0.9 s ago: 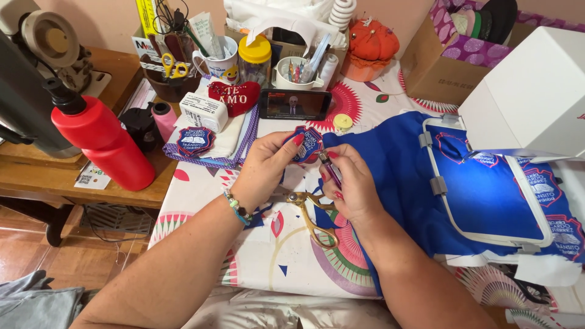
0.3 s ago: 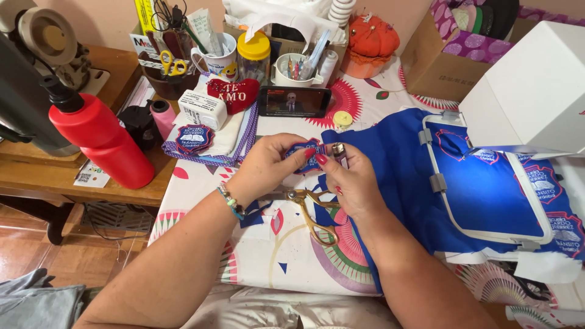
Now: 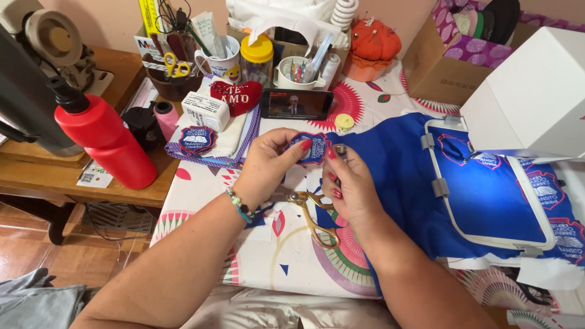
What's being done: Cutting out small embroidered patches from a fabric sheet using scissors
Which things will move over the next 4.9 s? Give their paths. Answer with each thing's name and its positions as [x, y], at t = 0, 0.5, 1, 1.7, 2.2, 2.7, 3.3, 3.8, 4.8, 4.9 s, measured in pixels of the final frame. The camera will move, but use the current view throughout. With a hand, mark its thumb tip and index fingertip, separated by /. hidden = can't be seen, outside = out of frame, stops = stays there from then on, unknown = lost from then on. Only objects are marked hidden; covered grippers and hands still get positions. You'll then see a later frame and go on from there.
blue embroidered patch with red border: [310, 148] [301, 140] [301, 142] [303, 143] [307, 146] [308, 135] [326, 152] [320, 145] stops
purple lighter: [340, 155] [327, 171] [331, 170] [333, 168] [343, 155] [338, 160] [332, 166] [333, 164] [330, 167] [329, 168]
left hand: [310, 142]/[310, 143] [298, 133]/[299, 136] [303, 134]/[302, 139] [305, 136]/[305, 140] [309, 141]/[309, 144] [292, 136]/[291, 132] [314, 158]/[311, 159] [308, 151]/[304, 153] [312, 167]/[305, 163] [312, 165]/[305, 163]
right hand: [330, 150]/[328, 152] [329, 158]/[322, 156] [331, 157]/[328, 156] [335, 153]/[332, 152] [327, 154]/[330, 146] [344, 143]/[331, 145] [336, 151]/[331, 149] [337, 154]/[332, 145] [332, 153]/[325, 143] [332, 153]/[324, 142]

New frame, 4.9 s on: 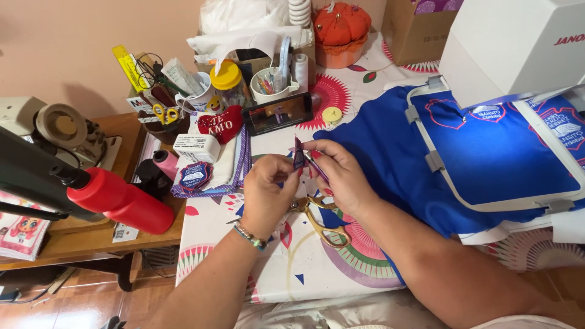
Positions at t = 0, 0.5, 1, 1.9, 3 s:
purple lighter: [317, 168] [315, 168] [328, 154] [310, 176] [324, 171]
left hand: [297, 172]/[289, 172] [295, 172]/[287, 175] [305, 170]/[294, 165] [280, 160]/[274, 166] [296, 170]/[294, 176]
right hand: [316, 153]/[305, 145] [315, 152]/[310, 152] [305, 156]/[312, 157] [307, 158]/[298, 161] [321, 149]/[314, 160]

